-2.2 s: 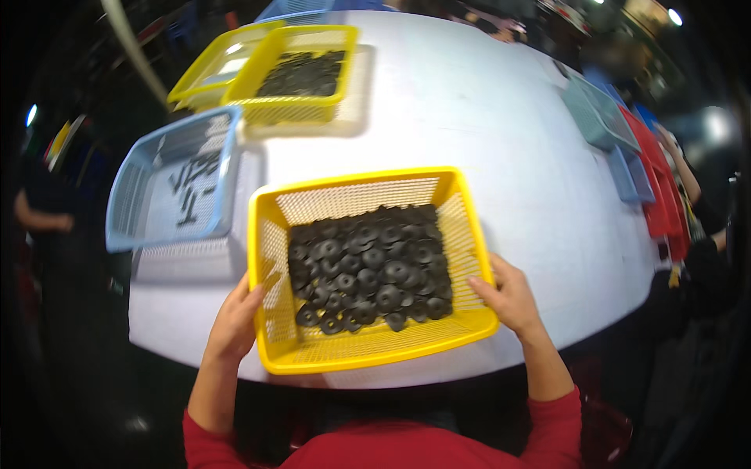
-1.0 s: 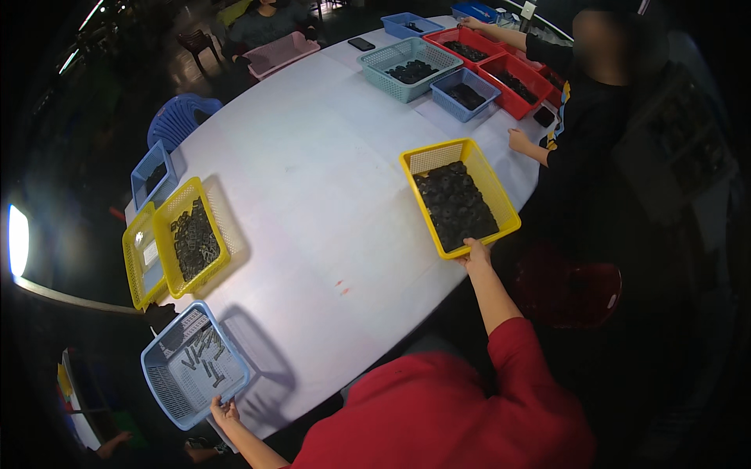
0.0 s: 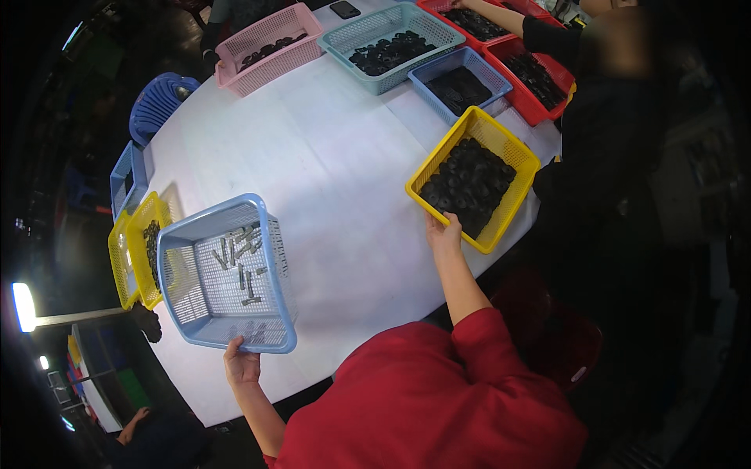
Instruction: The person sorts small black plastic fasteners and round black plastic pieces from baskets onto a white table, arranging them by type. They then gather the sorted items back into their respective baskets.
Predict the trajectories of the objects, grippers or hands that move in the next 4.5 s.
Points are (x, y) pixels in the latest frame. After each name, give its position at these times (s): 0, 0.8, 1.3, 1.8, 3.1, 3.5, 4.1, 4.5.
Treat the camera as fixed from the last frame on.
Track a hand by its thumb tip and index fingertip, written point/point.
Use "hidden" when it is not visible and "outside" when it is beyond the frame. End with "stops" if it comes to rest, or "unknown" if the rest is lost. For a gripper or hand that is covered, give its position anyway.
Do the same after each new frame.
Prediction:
yellow basket of round black discs: (472, 182) (458, 187) (449, 193) (431, 210) (453, 199) (483, 172) (499, 147) (503, 141)
large blue basket of black stick fasteners: (227, 277) (286, 259) (284, 254) (284, 254) (284, 254) (284, 254) (284, 254) (292, 244)
left hand: (240, 338)/(236, 323) (281, 304)/(270, 299) (439, 249)/(427, 249) (403, 272)/(401, 261) (416, 247)/(414, 227) (459, 210)/(451, 193) (239, 291)/(206, 287) (287, 296)/(262, 281)
right hand: (446, 212)/(439, 204) (402, 227)/(388, 230) (474, 114)/(486, 122) (473, 115)/(472, 121) (502, 184)/(502, 183) (518, 196)/(538, 201) (520, 176)/(523, 172) (515, 181)/(540, 170)

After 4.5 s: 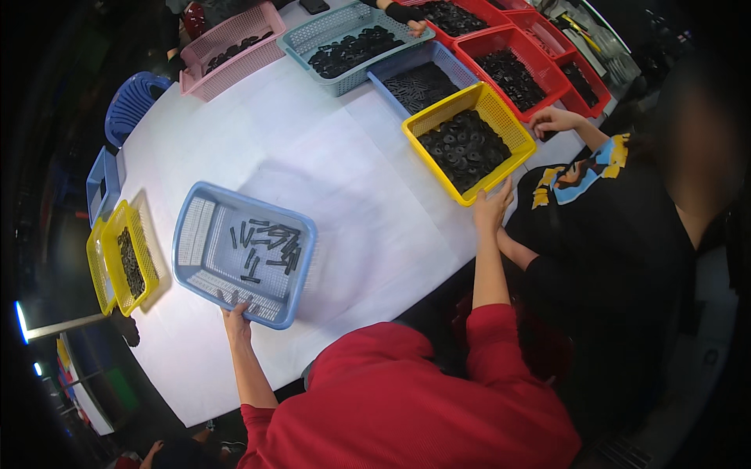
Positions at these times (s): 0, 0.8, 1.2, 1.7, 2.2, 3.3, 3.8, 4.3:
large blue basket of black stick fasteners: (244, 254) (336, 218) (355, 202) (332, 152) (336, 158) (282, 292) stops
left hand: (244, 303)/(222, 287) (246, 218)/(231, 197) (237, 286)/(226, 270) (243, 314)/(235, 300) (251, 328)/(244, 315) (203, 389)/(197, 381) (192, 449)/(186, 447) (186, 457)/(182, 452)
right hand: (479, 188)/(508, 176) (371, 251)/(369, 253) (368, 245)/(367, 248) (343, 185)/(342, 190) (354, 189)/(353, 192) (240, 340)/(219, 329) (187, 402)/(172, 392) (188, 404)/(180, 391)

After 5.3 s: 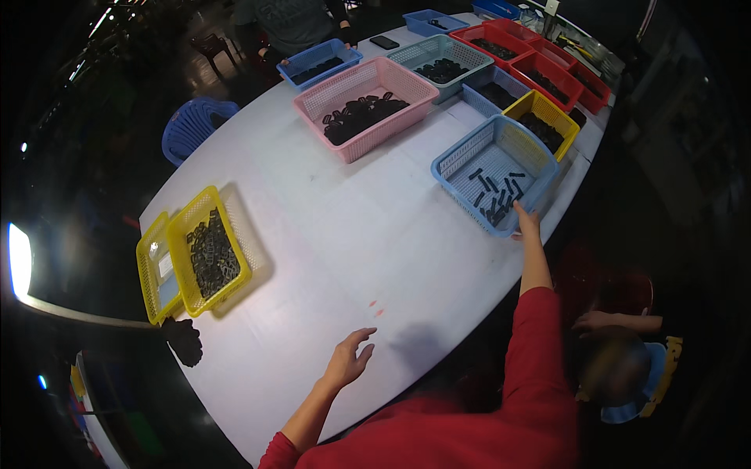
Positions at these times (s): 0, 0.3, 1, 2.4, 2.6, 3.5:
yellow basket of round black discs: (542, 127) (542, 127) (541, 130) (302, 286) (290, 295) (324, 326)
large blue basket of black stick fasteners: (494, 175) (479, 189) (430, 213) (425, 235) (420, 236) (350, 192)
left hand: (370, 346)/(371, 329) (430, 225)/(412, 219) (349, 220)/(320, 207) (297, 362)/(282, 336) (297, 363)/(283, 345) (342, 382)/(328, 380)
right hand: (508, 205)/(521, 210) (496, 235)/(508, 230) (562, 172)/(560, 173) (467, 226)/(452, 210) (454, 208)/(441, 196) (402, 187)/(397, 186)

